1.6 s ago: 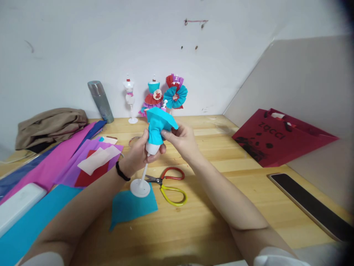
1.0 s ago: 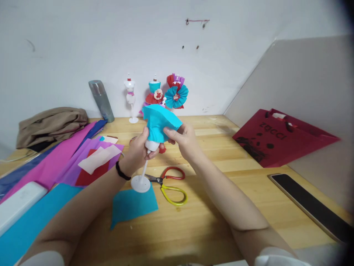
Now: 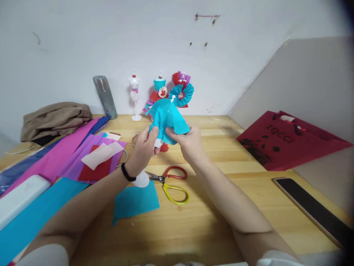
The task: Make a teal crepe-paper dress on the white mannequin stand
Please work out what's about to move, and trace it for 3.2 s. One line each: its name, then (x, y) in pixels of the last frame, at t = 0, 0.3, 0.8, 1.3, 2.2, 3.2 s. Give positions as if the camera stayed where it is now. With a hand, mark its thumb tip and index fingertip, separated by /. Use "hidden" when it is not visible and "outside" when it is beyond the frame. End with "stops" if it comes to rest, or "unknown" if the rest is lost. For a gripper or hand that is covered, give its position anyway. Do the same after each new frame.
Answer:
right hand: (163, 129)/(172, 134) (164, 129)/(169, 133) (165, 130)/(174, 135) (163, 130)/(172, 134) (165, 128)/(168, 126) (167, 126)/(167, 118)

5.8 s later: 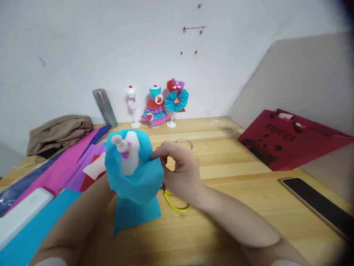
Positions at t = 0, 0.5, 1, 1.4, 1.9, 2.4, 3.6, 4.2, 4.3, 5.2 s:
white mannequin stand wrapped in teal crepe paper: (132, 168) (142, 163) (153, 149) (156, 147) (151, 141) (157, 138) (158, 147) (156, 143) (156, 143) (153, 145)
right hand: (156, 160)/(150, 166) (160, 156)/(159, 163) (159, 145)/(165, 145) (162, 141)/(165, 144) (151, 143)/(156, 139) (157, 139)/(158, 134) (162, 146)/(161, 142) (161, 143)/(159, 140) (161, 143)/(160, 141) (158, 149)/(155, 136)

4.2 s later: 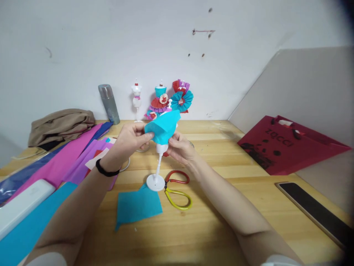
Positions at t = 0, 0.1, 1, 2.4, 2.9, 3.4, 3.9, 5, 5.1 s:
white mannequin stand wrapped in teal crepe paper: (163, 140) (163, 141) (160, 142) (163, 136) (163, 136) (163, 136) (163, 137) (171, 133) (173, 132)
left hand: (158, 136)/(153, 137) (157, 135)/(152, 139) (162, 140)/(155, 137) (169, 138)/(162, 134) (168, 135)/(162, 134) (168, 134)/(157, 134) (168, 134)/(157, 134) (165, 133)/(175, 150) (167, 135)/(177, 155)
right hand: (168, 140)/(165, 138) (168, 141)/(166, 139) (165, 146)/(161, 134) (159, 139)/(161, 134) (162, 134)/(159, 135) (161, 134)/(160, 135) (165, 134)/(163, 136) (181, 125)/(173, 134) (182, 124)/(173, 134)

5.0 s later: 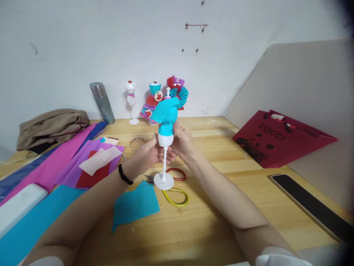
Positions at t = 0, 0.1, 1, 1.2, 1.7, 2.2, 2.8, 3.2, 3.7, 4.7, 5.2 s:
white mannequin stand wrapped in teal crepe paper: (166, 131) (167, 130) (158, 127) (155, 130) (157, 132) (159, 134) stops
left hand: (159, 131)/(170, 148) (161, 133)/(173, 152) (163, 136)/(159, 131) (158, 128)/(159, 130) (163, 135)/(158, 131) (166, 136)/(161, 135) (166, 137)/(162, 134) (165, 136)/(163, 133) (166, 135)/(161, 135) (166, 135)/(163, 132) (166, 135)/(163, 135)
right hand: (175, 122)/(168, 132) (176, 121)/(168, 132) (157, 134)/(160, 129) (155, 136)/(157, 131) (162, 129)/(167, 131) (164, 129)/(168, 133) (167, 132)/(170, 136) (167, 132)/(166, 136) (169, 130)/(165, 137) (168, 130)/(165, 136) (167, 131)/(167, 139)

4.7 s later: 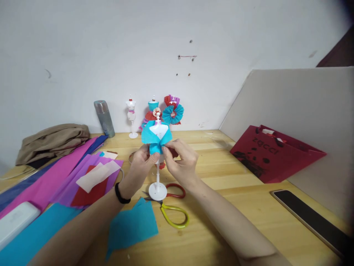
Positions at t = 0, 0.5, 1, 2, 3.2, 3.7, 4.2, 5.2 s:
white mannequin stand wrapped in teal crepe paper: (157, 149) (158, 150) (158, 150) (155, 150) (157, 153) (155, 157) (159, 157) (158, 151)
left hand: (163, 150)/(160, 147) (163, 151)/(161, 150) (162, 150)/(161, 149) (161, 149)/(158, 151) (162, 152)/(160, 157) (153, 152)/(167, 155) (160, 156)/(159, 161) unknown
right hand: (165, 146)/(162, 151) (164, 146)/(164, 155) (166, 148)/(161, 152) (163, 149)/(155, 149) (162, 147)/(167, 153) (170, 143)/(169, 146) (174, 147)/(172, 134) (170, 143)/(169, 139)

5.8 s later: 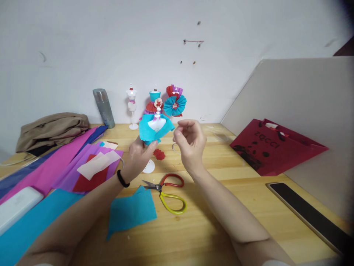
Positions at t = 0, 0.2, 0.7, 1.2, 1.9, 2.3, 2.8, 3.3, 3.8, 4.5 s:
white mannequin stand wrapped in teal crepe paper: (154, 137) (156, 141) (161, 143) (163, 144) (163, 148) (164, 149) (162, 147) (160, 145) (156, 141) (158, 143)
left hand: (157, 141)/(155, 142) (161, 143)/(157, 144) (163, 149)/(157, 150) (166, 150)/(159, 153) (165, 143)/(167, 152) (169, 148)/(164, 156) (166, 145)/(164, 152) (162, 143)/(160, 149) (160, 137)/(158, 144) (162, 139)/(162, 143)
right hand: (172, 132)/(175, 126) (158, 142)/(167, 131) (178, 134)/(171, 134) (183, 133)/(176, 133) (178, 136)/(177, 137) (178, 131)/(177, 137) (170, 141)/(167, 145) (168, 143)/(161, 143) (165, 147)/(161, 151) (165, 139)/(168, 145)

